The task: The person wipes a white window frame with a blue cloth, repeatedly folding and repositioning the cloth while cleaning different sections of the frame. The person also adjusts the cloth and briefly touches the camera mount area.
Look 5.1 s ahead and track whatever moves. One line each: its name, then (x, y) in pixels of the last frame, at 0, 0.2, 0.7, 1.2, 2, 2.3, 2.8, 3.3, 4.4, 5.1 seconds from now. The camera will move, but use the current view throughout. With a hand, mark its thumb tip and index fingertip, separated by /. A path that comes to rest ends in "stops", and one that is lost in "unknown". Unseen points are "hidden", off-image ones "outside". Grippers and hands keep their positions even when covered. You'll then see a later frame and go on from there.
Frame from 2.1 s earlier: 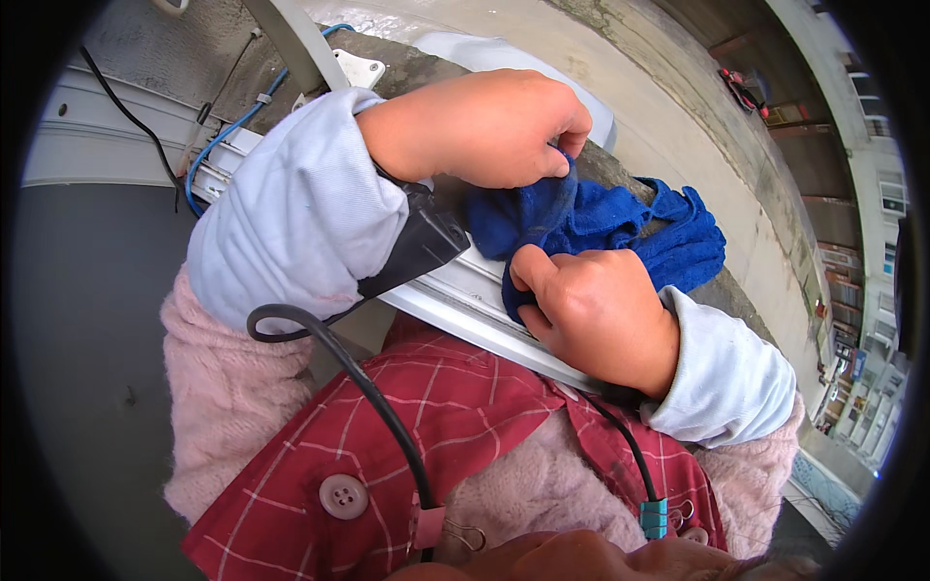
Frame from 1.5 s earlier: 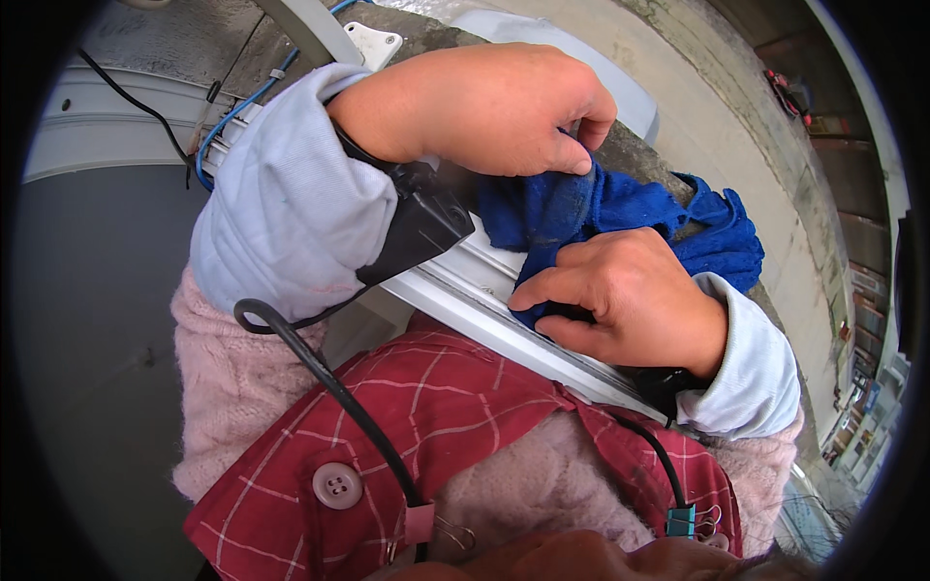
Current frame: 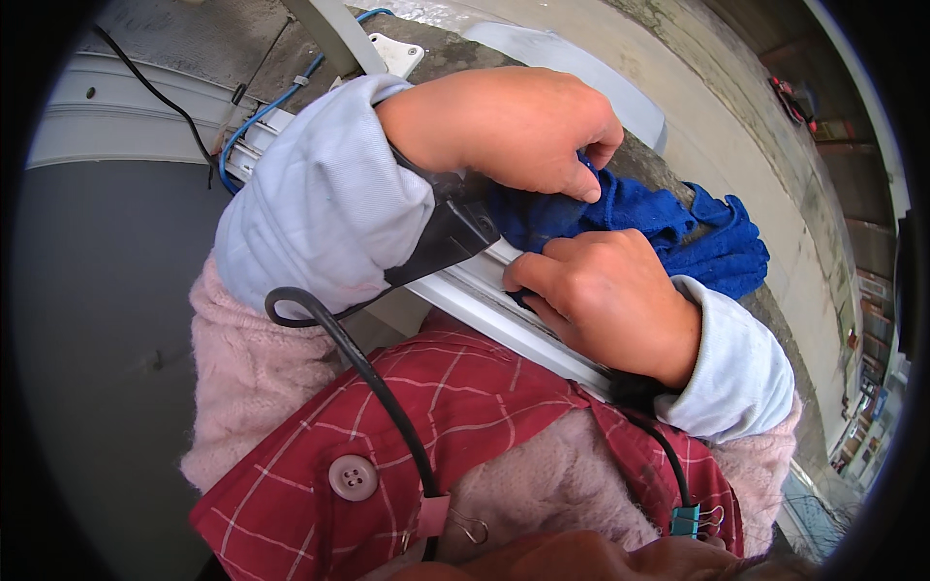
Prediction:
blue cloth: (639, 218) (631, 219) (644, 221) (645, 221) (638, 222) (647, 224) (652, 219) (638, 212) (614, 177) (602, 181)
left hand: (581, 193)/(583, 159) (581, 194)/(586, 161) (578, 197)/(586, 162) (579, 200)/(584, 164) (576, 208)/(589, 173) (578, 209)/(591, 174) (592, 192)/(583, 166) (652, 152)/(658, 102) (393, 324)/(408, 264) (398, 306)/(409, 291)
right hand: (540, 298)/(528, 283) (552, 318)/(534, 299) (545, 295)/(529, 281) (556, 306)/(530, 288) (572, 320)/(541, 293) (554, 312)/(547, 296) (507, 263)/(501, 255) (473, 253)/(470, 248) (441, 214)/(431, 191) (487, 236)/(471, 233)

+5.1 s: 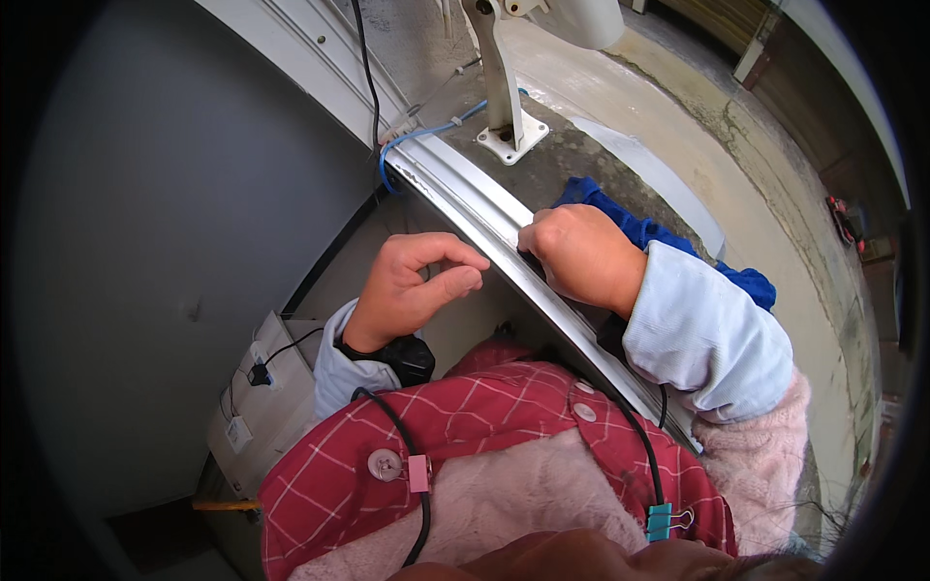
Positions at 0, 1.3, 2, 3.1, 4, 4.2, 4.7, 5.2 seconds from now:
blue cloth: (639, 229) (591, 174) (593, 230) (646, 198) (617, 204) (604, 205) (603, 208) (574, 176)
left hand: (470, 278)/(480, 271) (466, 256)/(468, 257) (473, 270)/(472, 275) (435, 169)/(437, 165) (426, 153)/(430, 148) (462, 155)/(469, 153) (568, 192)/(561, 191) (534, 107)/(529, 120)
right hand: (545, 257)/(532, 253) (481, 217)/(482, 214) (631, 229)/(622, 222) (693, 171)/(671, 157) (686, 197)/(628, 154) (685, 197)/(623, 136) (687, 176)/(634, 115) (568, 236)/(579, 214)

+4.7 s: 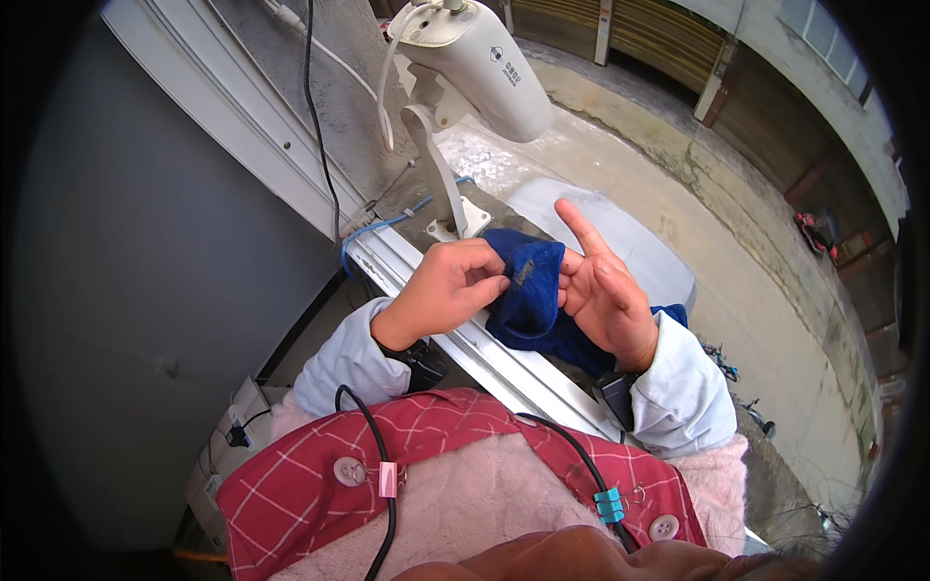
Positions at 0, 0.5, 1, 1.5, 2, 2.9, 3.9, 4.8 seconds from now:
blue cloth: (530, 293) (506, 268) (522, 279) (522, 286) (525, 285) (521, 284) (525, 297) (496, 285)
left hand: (501, 282)/(496, 281) (470, 210)/(467, 221) (436, 251)/(430, 253) (426, 271)/(420, 270) (434, 271)/(428, 271) (435, 268)/(428, 270) (486, 303)/(485, 284) (436, 261)/(435, 256)
right hand: (597, 259)/(558, 206) (501, 320)/(516, 298) (545, 309)/(523, 301) (512, 362)/(494, 351) (493, 354)/(487, 348) (495, 355)/(487, 350) (543, 258)/(533, 258) (514, 319)/(518, 314)

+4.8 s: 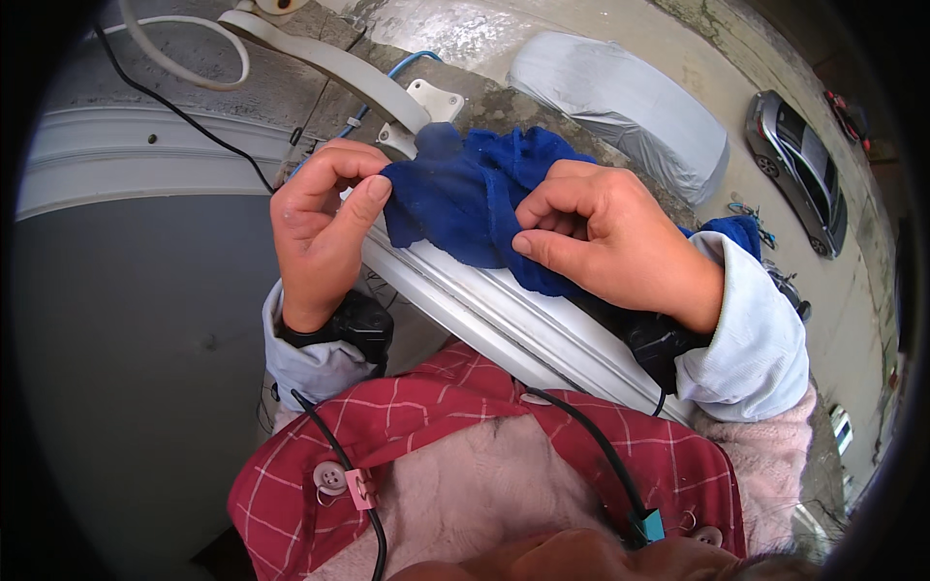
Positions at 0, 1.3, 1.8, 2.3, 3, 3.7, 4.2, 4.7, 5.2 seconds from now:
blue cloth: (487, 196) (532, 197) (519, 199) (548, 223) (490, 181) (494, 213) (465, 183) (482, 206) (474, 212)
left hand: (384, 182)/(383, 173) (348, 166)/(337, 148) (384, 223)/(390, 211) (340, 236)/(335, 214) (363, 276)/(359, 262) (388, 268)/(385, 251) (403, 285)/(396, 268) (408, 278)/(402, 263) (400, 274)/(393, 258)
right hand: (523, 244)/(531, 233) (610, 247)/(596, 208) (511, 302)/(503, 292) (758, 278)/(733, 197) (414, 153)/(419, 148) (406, 166)/(413, 158) (392, 153)/(397, 152) (407, 168)/(392, 165) (416, 174)/(405, 178)

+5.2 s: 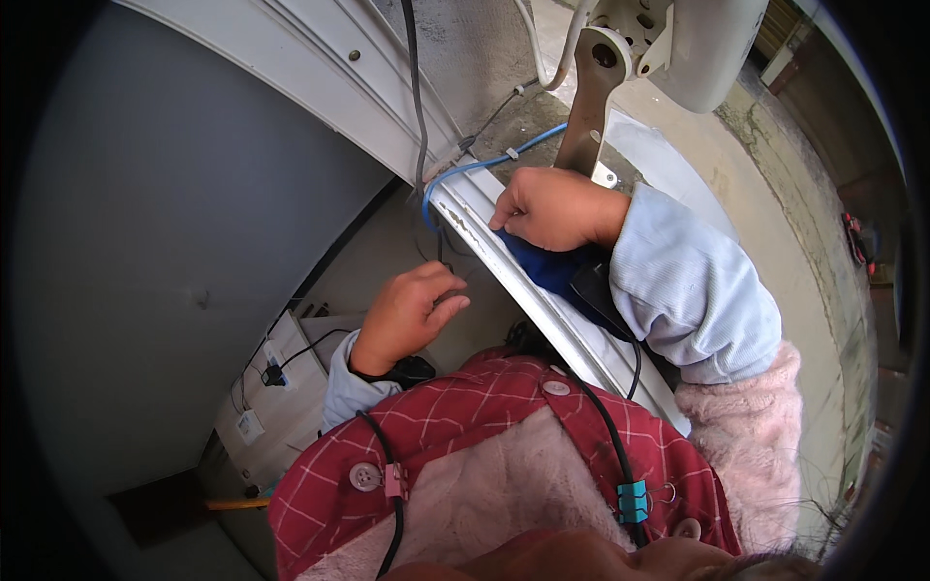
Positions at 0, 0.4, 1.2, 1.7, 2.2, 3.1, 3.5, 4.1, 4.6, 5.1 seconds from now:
blue cloth: (549, 270) (560, 282) (665, 265) (666, 289) (683, 305) (669, 322) (671, 322) (665, 311) (671, 313) (704, 320)
left hand: (464, 305)/(460, 289) (479, 310)/(475, 297) (476, 312)/(474, 299) (496, 329)/(493, 317) (498, 335)/(496, 321) (611, 292)/(627, 273) (669, 261)/(672, 232) (637, 181)/(645, 194) (668, 138)/(675, 144) (675, 155)/(671, 161)
right hand: (510, 220)/(495, 220) (513, 228)/(501, 226) (578, 305)/(564, 302) (620, 364)/(608, 365) (638, 365)/(620, 365) (706, 256)/(688, 257) (702, 251)/(679, 241) (698, 246)/(679, 229) (703, 240)/(684, 219) (763, 232)/(740, 208)

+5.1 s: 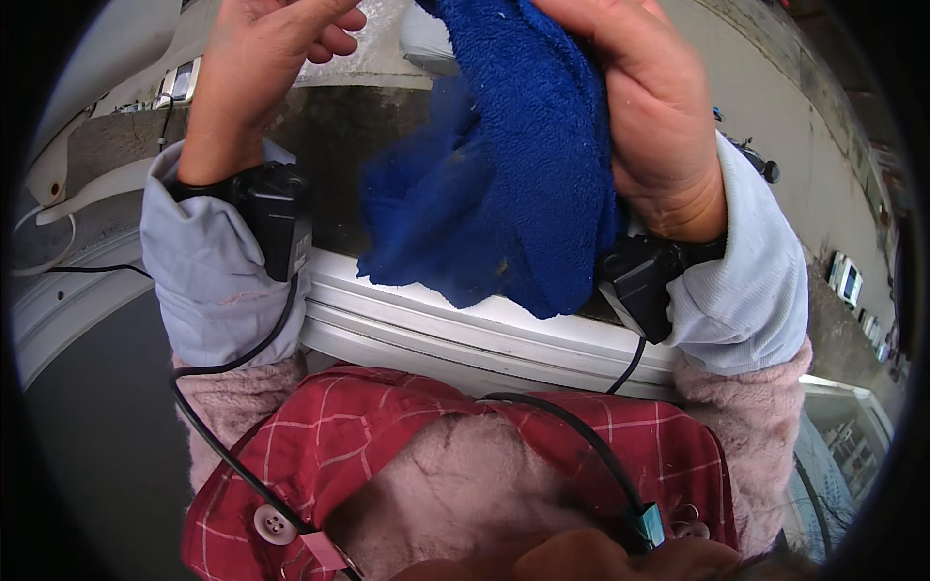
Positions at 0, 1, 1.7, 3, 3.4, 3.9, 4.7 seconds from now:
blue cloth: (501, 182) (469, 203) (487, 209) (301, 188) (329, 203) (321, 189) (334, 236)
right hand: outside (503, 41)/(425, 15) (510, 45)/(435, 22) (205, 203)/(202, 191) (231, 193)/(227, 191) (235, 195)/(234, 195) (250, 233)/(254, 231)

